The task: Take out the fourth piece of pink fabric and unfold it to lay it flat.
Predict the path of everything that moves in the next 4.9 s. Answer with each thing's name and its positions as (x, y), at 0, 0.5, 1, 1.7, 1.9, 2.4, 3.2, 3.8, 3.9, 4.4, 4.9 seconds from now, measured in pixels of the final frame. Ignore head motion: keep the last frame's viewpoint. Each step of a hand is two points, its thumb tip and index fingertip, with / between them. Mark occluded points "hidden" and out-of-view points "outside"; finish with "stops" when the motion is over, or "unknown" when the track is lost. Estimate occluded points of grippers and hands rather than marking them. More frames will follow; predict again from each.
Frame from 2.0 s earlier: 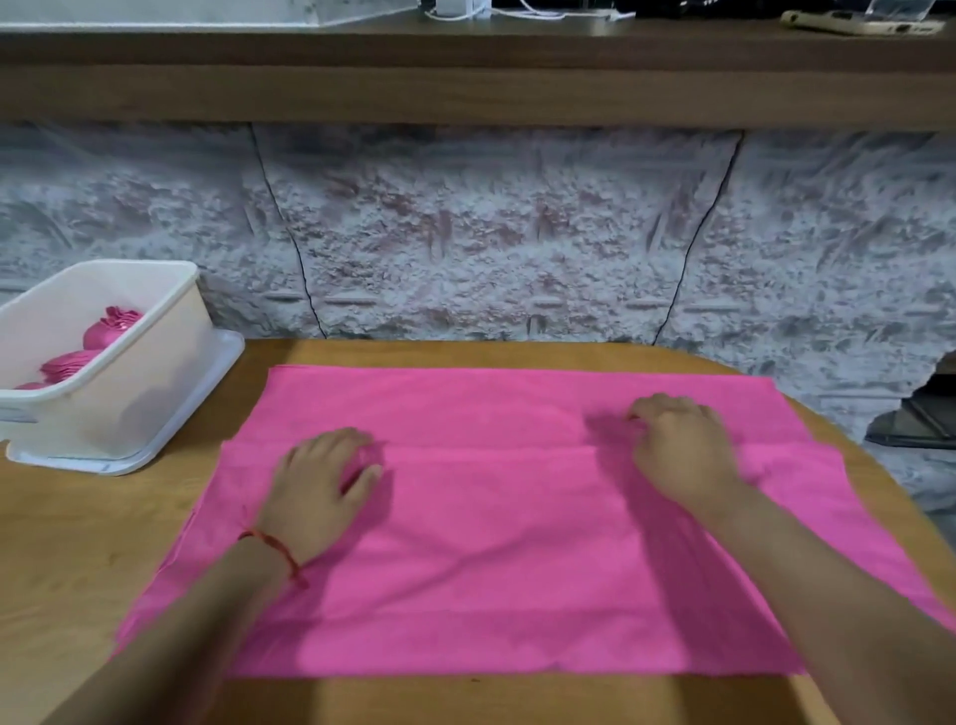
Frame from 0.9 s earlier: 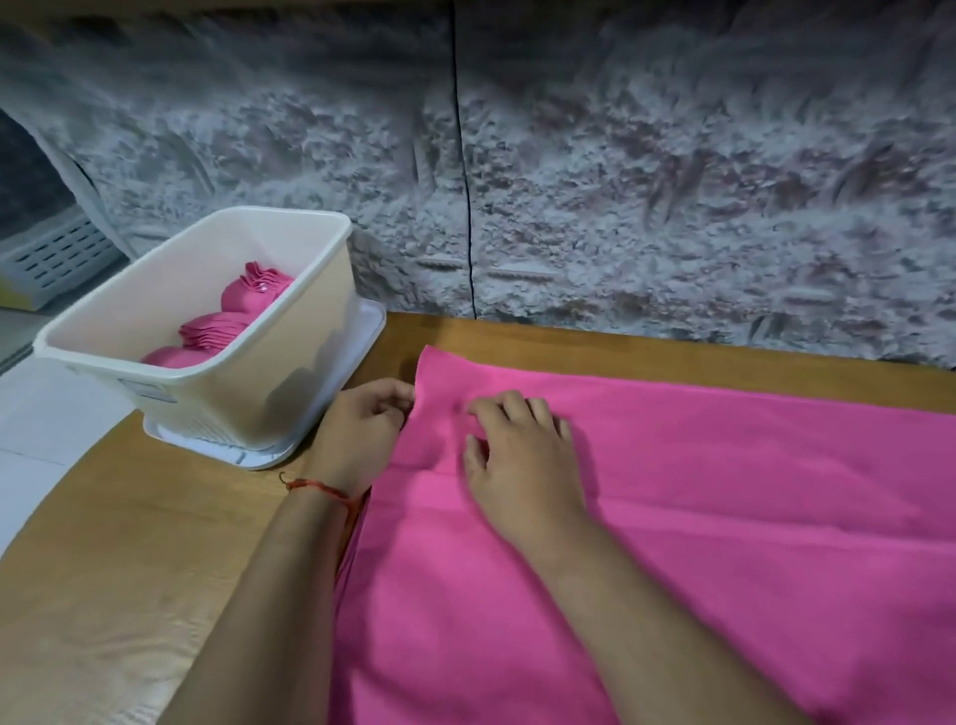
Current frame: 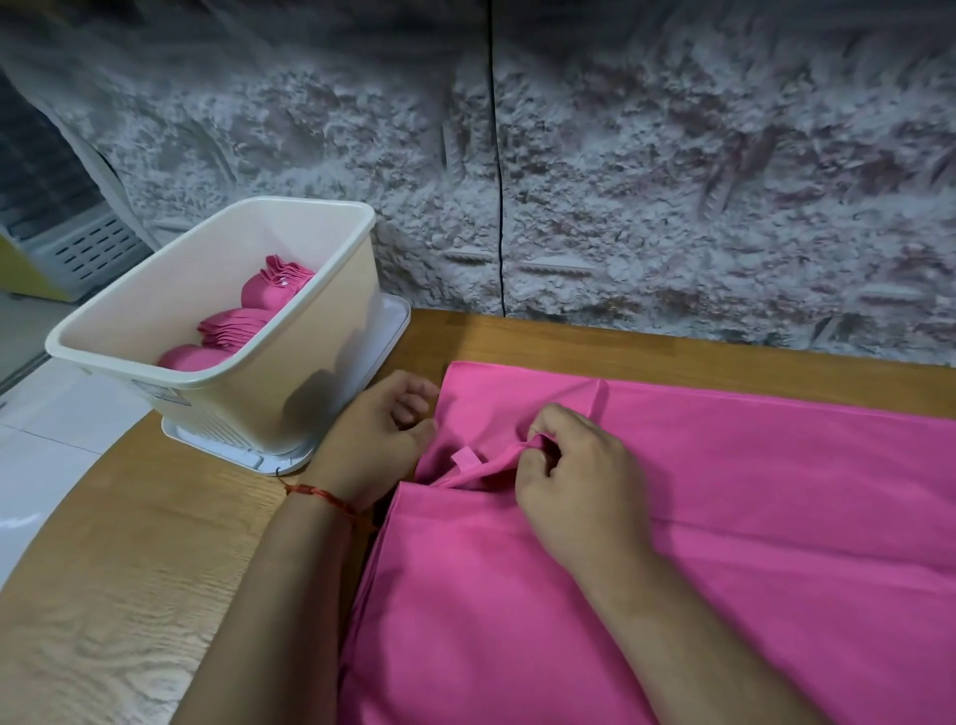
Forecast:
pink fabric with strap: (747, 556) (744, 557) (743, 562) (739, 562) (735, 562) (737, 558) (741, 558) (786, 558) (786, 558) (786, 558) (777, 599)
left hand: (434, 425)/(436, 403) (471, 427)/(455, 401) (434, 434)/(463, 394) (464, 460)/(471, 451) (395, 368)/(398, 368) (388, 410)/(408, 406) (464, 415)/(474, 370) (532, 396)/(522, 361) (542, 409)/(535, 393) (573, 575)/(573, 528) (542, 670)/(548, 629)
right hand: (537, 457)/(535, 452) (532, 456)/(533, 452) (531, 455)/(528, 450) (539, 455)/(538, 453) (533, 452)/(532, 444) (516, 447)/(511, 396) (497, 438)/(515, 381) (605, 426)/(587, 391) (669, 455)/(648, 431) (874, 670)/(825, 565) outside/(860, 670)

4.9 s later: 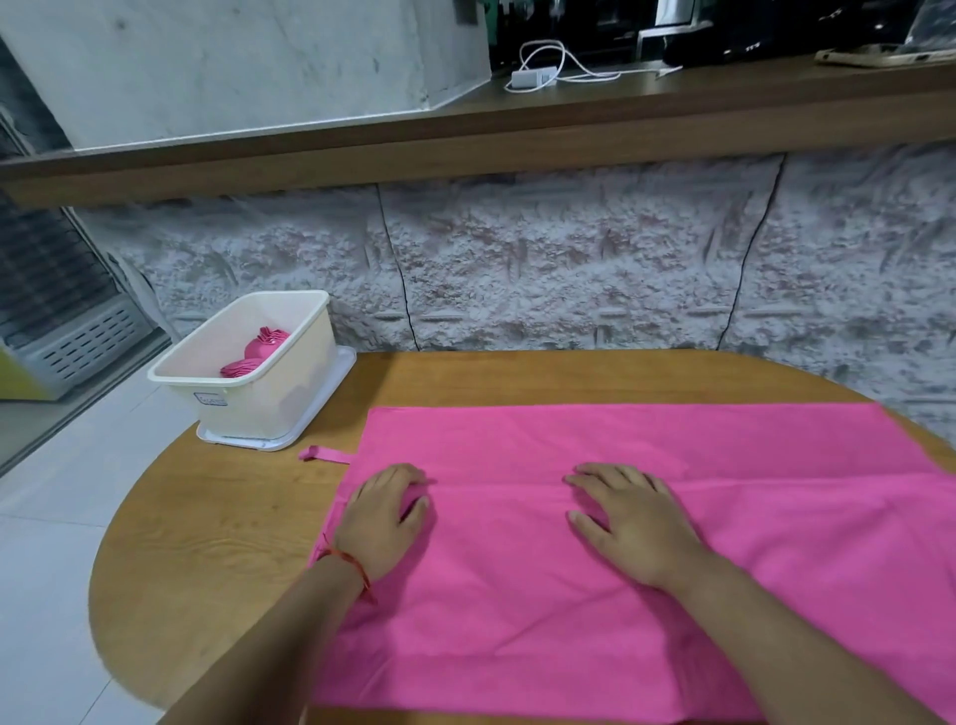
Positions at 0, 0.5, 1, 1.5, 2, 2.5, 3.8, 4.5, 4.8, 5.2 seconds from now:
pink fabric with strap: (635, 531) (631, 536) (629, 531) (628, 516) (627, 515) (600, 514) (612, 495) (639, 488) stops
left hand: (422, 501)/(427, 486) (400, 487)/(374, 489) (399, 444)/(389, 429) (385, 414)/(378, 405) (386, 400)/(381, 404) (627, 431)/(617, 415) (672, 444)/(653, 405) (671, 443)/(651, 403) (684, 448)/(652, 404) (724, 499)/(713, 458)
right hand: (573, 510)/(568, 476) (600, 476)/(623, 488) (590, 442)/(602, 438) (587, 408)/(595, 415) (584, 400)/(600, 406) (662, 422)/(670, 411) (832, 390)/(838, 391) (761, 435)/(760, 399) (828, 412)/(841, 389) (735, 508)/(719, 463)

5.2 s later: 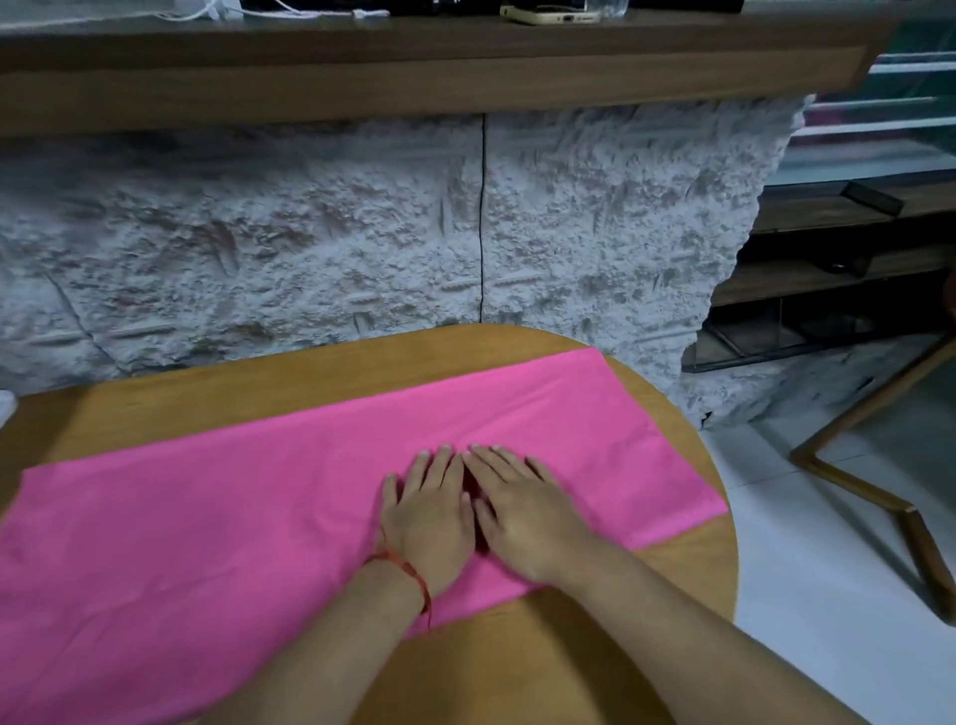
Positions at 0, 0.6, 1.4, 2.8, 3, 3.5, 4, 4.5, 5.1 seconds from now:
pink fabric with strap: (351, 516) (351, 516) (351, 516) (240, 569) (227, 569) (284, 539) (303, 536) (306, 539) (343, 523)
left hand: (469, 488)/(462, 445) (501, 513)/(456, 449) (276, 589)/(259, 527) outside outside outside outside outside outside
right hand: (475, 497)/(464, 450) (585, 459)/(594, 411) (426, 458)/(437, 413) outside outside (11, 488)/(9, 494) outside/(49, 480) outside/(24, 481) outside/(17, 523)

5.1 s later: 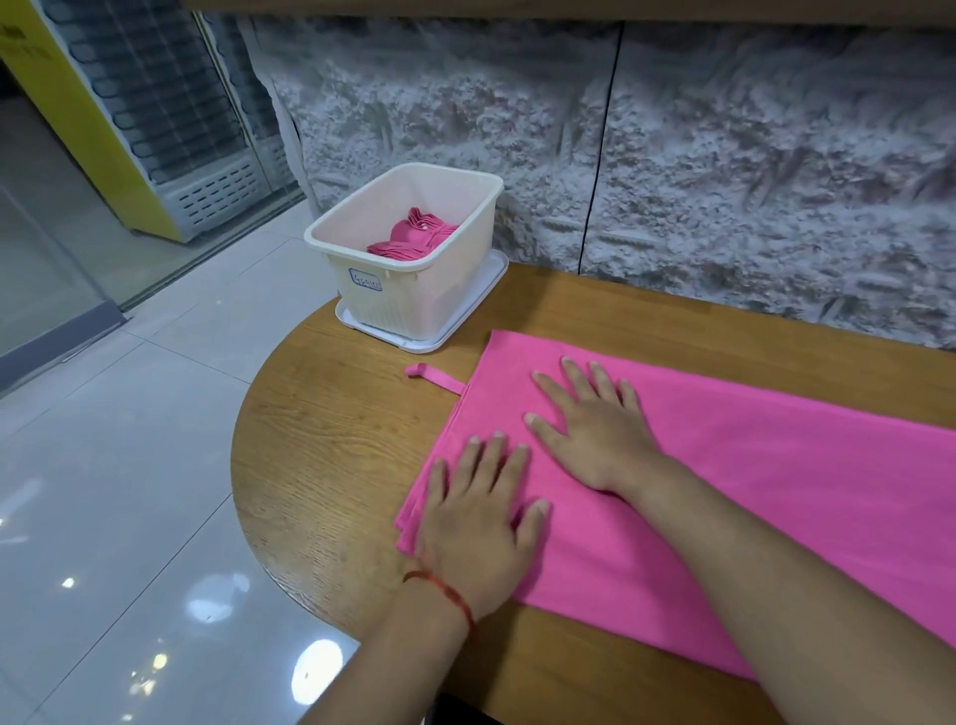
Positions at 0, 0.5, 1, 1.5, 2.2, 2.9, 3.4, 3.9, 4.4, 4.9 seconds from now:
pink fabric with strap: (784, 523) (784, 523) (784, 523) (784, 523) (784, 523) (784, 523) (792, 503) (793, 497) (810, 558) (781, 506)
left hand: (544, 496)/(523, 436) (519, 508)/(475, 443) (520, 508)/(477, 442) (528, 516)/(483, 445) outside/(830, 655) (763, 690)/(713, 661) (839, 702)/(800, 635) (646, 594)/(640, 565) (678, 662)/(591, 644) (673, 457)/(602, 440)
right hand: (530, 414)/(539, 366) (482, 369)/(494, 331) (596, 435)/(602, 388) outside outside/(939, 630) outside outside outside outside outside

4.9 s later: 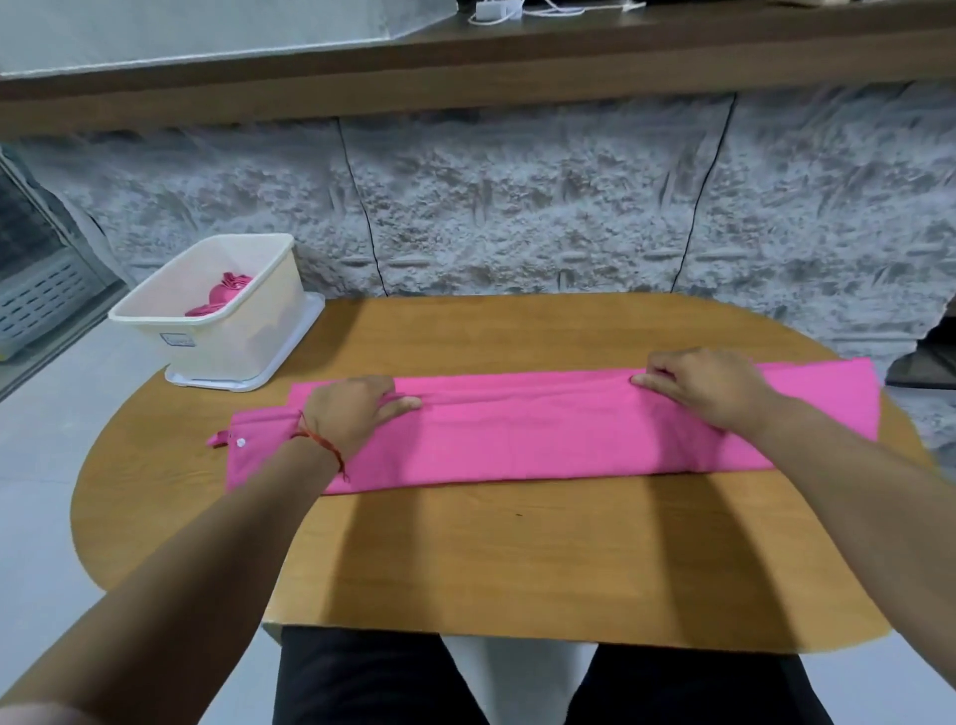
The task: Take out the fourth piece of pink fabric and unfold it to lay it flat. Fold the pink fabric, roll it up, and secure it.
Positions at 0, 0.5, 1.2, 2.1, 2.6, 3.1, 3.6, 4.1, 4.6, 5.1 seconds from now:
pink fabric with strap: (545, 425) (553, 422) (548, 420) (537, 417) (542, 416) (523, 424) (520, 423) (521, 423) (508, 418) (508, 418)
left hand: (418, 402)/(380, 408) (396, 394)/(367, 401) (309, 399)/(297, 399) (294, 379)/(278, 385) (407, 394)/(396, 368) (408, 391)/(406, 370) (495, 384)/(488, 383) (485, 378)/(481, 384) (485, 374)/(474, 379) (476, 370)/(473, 374)
right hand: (636, 377)/(662, 386) (636, 370)/(652, 382) (512, 375)/(533, 387) (437, 379)/(458, 377) (454, 385)/(495, 383) (591, 399)/(600, 380) (715, 385)/(744, 393) (717, 364)/(754, 383) (579, 399)/(572, 381) (664, 409)/(669, 374)

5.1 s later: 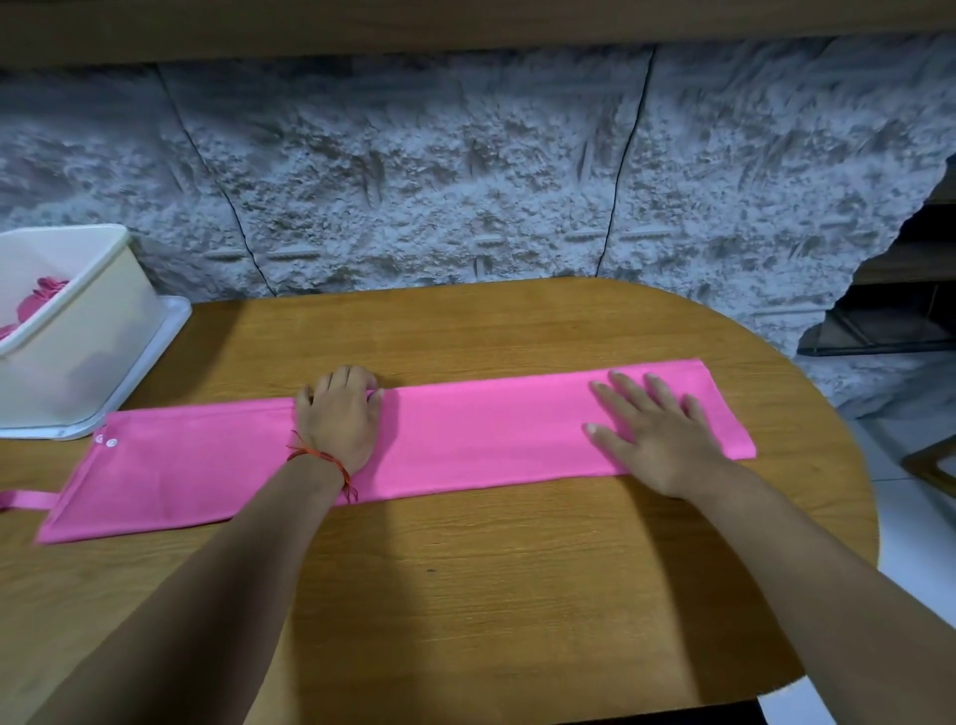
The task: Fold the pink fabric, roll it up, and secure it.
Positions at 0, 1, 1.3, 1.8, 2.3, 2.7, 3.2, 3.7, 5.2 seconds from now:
pink fabric with strap: (418, 439) (422, 434) (427, 435) (432, 440) (426, 438) (427, 430) (430, 430) stops
left hand: (377, 388)/(375, 392) (440, 384)/(432, 387) (437, 383)/(434, 380) (432, 410)/(402, 392) (290, 403)/(248, 419) (239, 404)/(188, 421) (177, 382)/(142, 422) (406, 441)/(383, 398) (448, 363)/(437, 376)
right hand: (592, 422)/(595, 377) (514, 425)/(499, 373) (461, 344)/(477, 384) (519, 400)/(548, 396) (566, 366)/(602, 375) (584, 349)/(629, 359) (645, 320)/(678, 353) (405, 429)/(405, 395) (707, 363)/(712, 373)

